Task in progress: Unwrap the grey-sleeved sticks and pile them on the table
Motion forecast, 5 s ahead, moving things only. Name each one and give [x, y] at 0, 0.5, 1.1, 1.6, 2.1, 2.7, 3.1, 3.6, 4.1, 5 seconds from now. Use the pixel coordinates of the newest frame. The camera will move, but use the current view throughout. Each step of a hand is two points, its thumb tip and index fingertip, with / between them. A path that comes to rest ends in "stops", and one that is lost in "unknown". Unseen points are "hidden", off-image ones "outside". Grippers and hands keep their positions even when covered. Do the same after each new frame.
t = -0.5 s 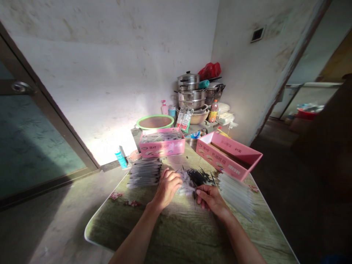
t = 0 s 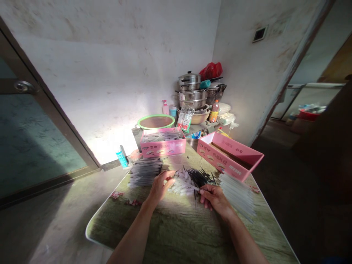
translucent grey sleeve: [191, 187] [191, 188] [192, 187] [192, 187] [192, 188] [191, 189] [191, 186] [190, 183] [184, 179] [188, 180]
left hand: [172, 180]/[175, 173] [174, 182]/[177, 183] [174, 182]/[177, 183] [174, 182]/[177, 183] [174, 182]/[176, 184] [174, 182]/[176, 185] [173, 181]/[174, 184] [173, 179]/[175, 181] [170, 176]/[172, 178] [175, 180]/[178, 179]
right hand: [199, 190]/[200, 194] [200, 187]/[201, 198] [202, 188]/[201, 194] [202, 188]/[201, 195] [201, 188]/[200, 198] [201, 191]/[201, 199] [206, 190]/[209, 191] [204, 187]/[202, 188] [237, 181]/[236, 183] [210, 184]/[208, 183]

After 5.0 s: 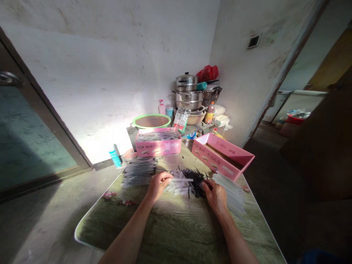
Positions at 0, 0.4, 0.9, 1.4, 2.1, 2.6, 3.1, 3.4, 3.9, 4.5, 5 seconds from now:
thin stick with dark tip: [173, 179] [174, 184] [136, 173] hidden hidden hidden hidden hidden hidden hidden hidden
translucent grey sleeve: [183, 180] [183, 187] hidden hidden hidden hidden hidden hidden hidden hidden hidden
thin stick with dark tip: hidden hidden hidden hidden hidden hidden [133, 176] [137, 176] [156, 181] [163, 178] [175, 188]
translucent grey sleeve: hidden hidden hidden hidden hidden hidden hidden hidden [219, 178] [209, 179] [188, 188]
left hand: [170, 180]/[173, 179] [174, 184]/[177, 184] [127, 169]/[129, 165] [130, 176]/[129, 175] [133, 178]/[134, 176] [171, 180]/[175, 175] [121, 179]/[122, 178] [128, 177]/[129, 178] [147, 187]/[150, 185] [158, 181]/[159, 182] [173, 189]/[175, 188]
right hand: [204, 183]/[202, 183] [192, 190]/[190, 193] [236, 185]/[237, 185] [230, 182]/[233, 180] [227, 181]/[229, 180] [223, 181]/[225, 180] [223, 181]/[224, 181] [223, 181]/[224, 181] [223, 181]/[224, 181] [208, 180]/[206, 187] [199, 182]/[200, 195]

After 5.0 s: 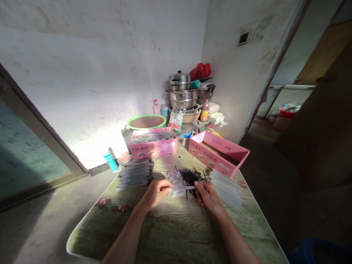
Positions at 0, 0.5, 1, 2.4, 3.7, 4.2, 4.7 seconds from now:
thin stick with dark tip: [172, 188] [172, 189] [171, 189] [168, 186] [170, 188] [163, 179] [170, 186]
translucent grey sleeve: [185, 188] [185, 188] [184, 188] [180, 184] [183, 188] [216, 176] [183, 185]
left hand: [170, 190]/[172, 189] [172, 190]/[172, 190] [170, 190]/[171, 191] [167, 187]/[168, 189] [170, 189]/[171, 190] [161, 181]/[162, 184] [169, 186]/[170, 187]
right hand: [195, 181]/[198, 194] [195, 182]/[197, 193] [194, 186]/[196, 193] [195, 191]/[194, 193] [193, 186]/[194, 192] [215, 176]/[216, 184] [199, 181]/[198, 189]

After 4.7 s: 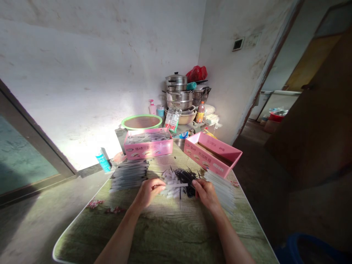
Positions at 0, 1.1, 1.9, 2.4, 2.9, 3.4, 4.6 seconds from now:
translucent grey sleeve: [178, 186] [215, 176] [220, 177] hidden hidden hidden hidden
thin stick with dark tip: hidden hidden hidden hidden [125, 180] [143, 183] [165, 185]
translucent grey sleeve: hidden hidden hidden hidden hidden [209, 174] [180, 184]
left hand: [163, 187]/[165, 188] [163, 184]/[166, 185] [160, 188]/[166, 183] [129, 178]/[133, 174] [117, 183]/[115, 184] [129, 192]/[131, 189] [164, 187]/[166, 185]
right hand: [193, 181]/[192, 190] [219, 175]/[218, 179] [227, 180]/[229, 179] [209, 178]/[210, 177] [210, 178]/[210, 177] [210, 177]/[210, 177] [191, 183]/[191, 183]

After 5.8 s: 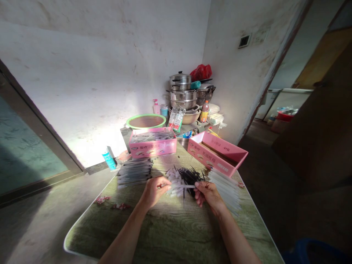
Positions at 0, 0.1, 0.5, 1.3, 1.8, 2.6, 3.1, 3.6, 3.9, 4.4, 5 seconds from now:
thin stick with dark tip: [169, 186] [169, 186] [168, 185] [169, 187] [168, 186] [165, 185] [166, 184] [162, 175] [165, 181] [169, 187] [169, 188]
translucent grey sleeve: [184, 186] [185, 186] [184, 186] [185, 187] [184, 187] [180, 186] [179, 185] [211, 178] [178, 180] [182, 188] [182, 188]
left hand: [169, 187]/[170, 186] [169, 186]/[170, 186] [169, 186]/[170, 185] [169, 188]/[170, 187] [168, 187]/[169, 187] [165, 186]/[166, 187] [165, 186]/[166, 187] [156, 179]/[157, 179] [163, 183]/[165, 183] [170, 189]/[172, 188] [171, 190]/[172, 190]
right hand: [196, 183]/[197, 191] [196, 183]/[195, 190] [196, 183]/[195, 191] [195, 185]/[197, 193] [196, 186]/[198, 193] [196, 188]/[198, 189] [193, 186]/[191, 187] [207, 180]/[207, 184] [198, 183]/[198, 188] [192, 184]/[193, 193] [192, 186]/[194, 194]

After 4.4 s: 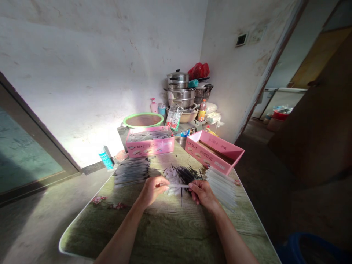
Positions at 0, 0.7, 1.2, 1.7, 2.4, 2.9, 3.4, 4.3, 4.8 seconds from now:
thin stick with dark tip: [167, 186] [167, 187] [167, 187] [164, 183] [158, 177] hidden hidden hidden hidden
translucent grey sleeve: [179, 186] [179, 187] [179, 187] [221, 174] hidden hidden hidden hidden hidden
thin stick with dark tip: hidden hidden hidden hidden hidden [127, 178] [138, 181] [173, 179] [173, 181]
translucent grey sleeve: hidden hidden hidden hidden hidden [203, 175] [204, 175] [187, 179] [187, 180]
left hand: [168, 188]/[169, 186] [168, 189]/[170, 188] [168, 189]/[168, 187] [165, 184]/[169, 183] [158, 179]/[162, 175] [113, 185]/[114, 181] [127, 188]/[129, 185] [173, 182]/[175, 181] [174, 183]/[176, 181]
right hand: [189, 183]/[191, 192] [189, 184]/[191, 192] [189, 185]/[191, 192] [228, 175]/[227, 179] unknown

